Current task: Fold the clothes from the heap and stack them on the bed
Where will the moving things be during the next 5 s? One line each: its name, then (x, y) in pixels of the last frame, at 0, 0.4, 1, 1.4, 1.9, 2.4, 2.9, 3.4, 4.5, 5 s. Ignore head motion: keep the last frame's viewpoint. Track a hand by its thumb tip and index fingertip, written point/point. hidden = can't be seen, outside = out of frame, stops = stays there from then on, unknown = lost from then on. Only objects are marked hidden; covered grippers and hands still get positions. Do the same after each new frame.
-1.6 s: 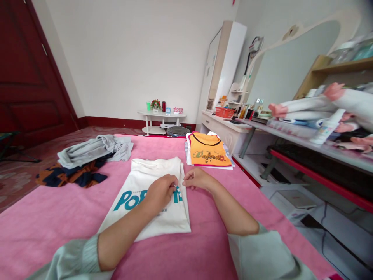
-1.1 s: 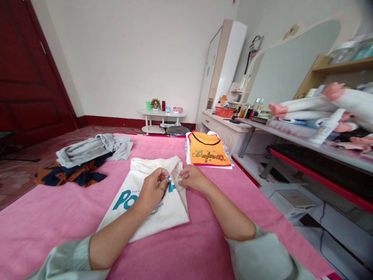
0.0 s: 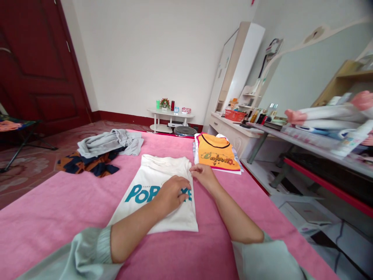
left hand: (186, 195)/(192, 190) (188, 196)/(194, 194) (196, 196)/(198, 201) (172, 173)/(173, 174) (143, 158)/(145, 158) (147, 157)/(146, 158) (146, 143)/(145, 143) (151, 154)/(146, 150) (160, 171)/(159, 161) (140, 177)/(138, 173)
right hand: (192, 172)/(190, 171) (184, 173)/(181, 165) (189, 171)/(186, 162) (190, 175)/(187, 166) (145, 216)/(140, 195) unknown

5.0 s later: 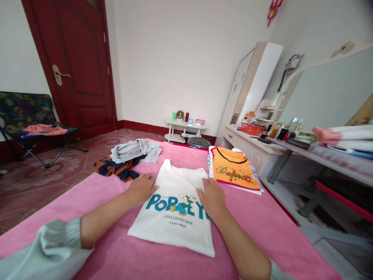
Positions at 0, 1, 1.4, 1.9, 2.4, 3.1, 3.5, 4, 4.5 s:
white Popeye T-shirt: (177, 204) (189, 196) (194, 197) (235, 156) (233, 160) (231, 160) (230, 160) (233, 162) (234, 165)
left hand: (158, 184)/(156, 180) (203, 254)/(207, 222) (187, 176)/(187, 179) (173, 184)/(171, 190) (173, 186)/(173, 190) (173, 187)/(174, 191) (173, 188)/(174, 191) (174, 189)/(175, 191) (170, 190)/(175, 190)
right hand: (200, 187)/(203, 180) (189, 186)/(192, 183) (200, 179)/(200, 179) (235, 147)/(237, 146) (250, 158)/(250, 154) (225, 179)/(221, 167) (231, 175)/(225, 170) (231, 173)/(237, 165) (187, 193)/(190, 186)

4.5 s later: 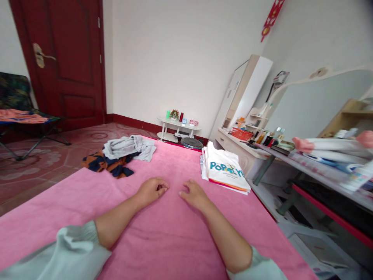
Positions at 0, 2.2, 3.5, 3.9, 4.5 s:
grey T-shirt: (129, 147) (230, 163) (188, 194) (190, 197) (193, 184)
navy and orange patterned garment: (108, 165) (117, 160) (138, 150) (141, 149) (136, 153)
left hand: (165, 188)/(169, 189) (146, 166)/(146, 150) (141, 157)/(135, 152) (133, 157)/(133, 154) (180, 169)/(175, 162)
right hand: (181, 192)/(183, 185) (269, 156)/(260, 141) (185, 194)/(187, 181) (189, 191)/(188, 182) (205, 172)/(206, 167)

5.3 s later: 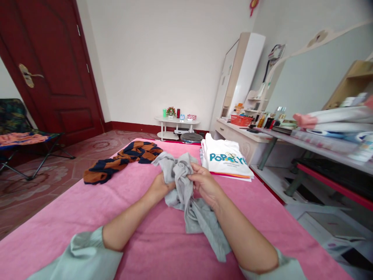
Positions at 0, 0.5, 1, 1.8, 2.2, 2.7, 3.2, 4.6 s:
grey T-shirt: (185, 187) (184, 163) (182, 173) (169, 171) (164, 168) (172, 159) (166, 194) (176, 181)
left hand: (180, 180)/(178, 171) (128, 152)/(125, 151) unknown
right hand: (189, 177)/(184, 164) (244, 155)/(252, 145) (220, 162)/(222, 161) (194, 164)/(196, 168) (195, 196)/(195, 173) unknown

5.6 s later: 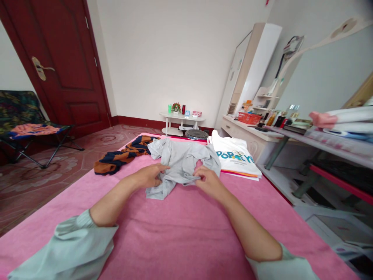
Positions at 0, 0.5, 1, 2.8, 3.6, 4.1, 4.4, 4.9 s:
grey T-shirt: (182, 162) (186, 163) (186, 166) (186, 191) (174, 190) (175, 188) (175, 189) (176, 196)
left hand: (157, 182)/(171, 169) (163, 182)/(165, 182) (131, 139)/(135, 138) (184, 182)/(183, 171) (167, 171)/(163, 161) (165, 150)/(163, 146) (166, 173)/(170, 175) (171, 168)/(164, 158)
right hand: (199, 182)/(196, 182) (235, 157)/(229, 155) (271, 149)/(268, 161) (253, 149)/(251, 144) (186, 180)/(188, 169) (187, 180)/(188, 169) (187, 180)/(188, 170) (193, 177)/(190, 175)

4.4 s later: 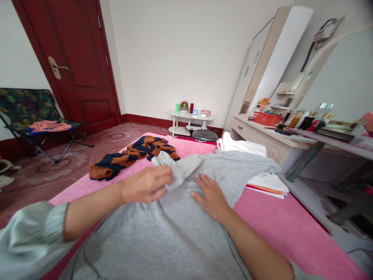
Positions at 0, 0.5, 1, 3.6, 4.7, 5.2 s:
grey T-shirt: (178, 206) (178, 213) (181, 214) (178, 194) (175, 233) (172, 238)
left hand: (167, 186)/(171, 189) (174, 178)/(166, 164) (169, 202)/(176, 199) (150, 137)/(153, 127) (80, 270)/(91, 256) (71, 272)/(84, 273)
right hand: (193, 193)/(195, 180) (201, 190)/(196, 186) (202, 188)/(198, 184) (214, 161)/(216, 146) (270, 279)/outside outside

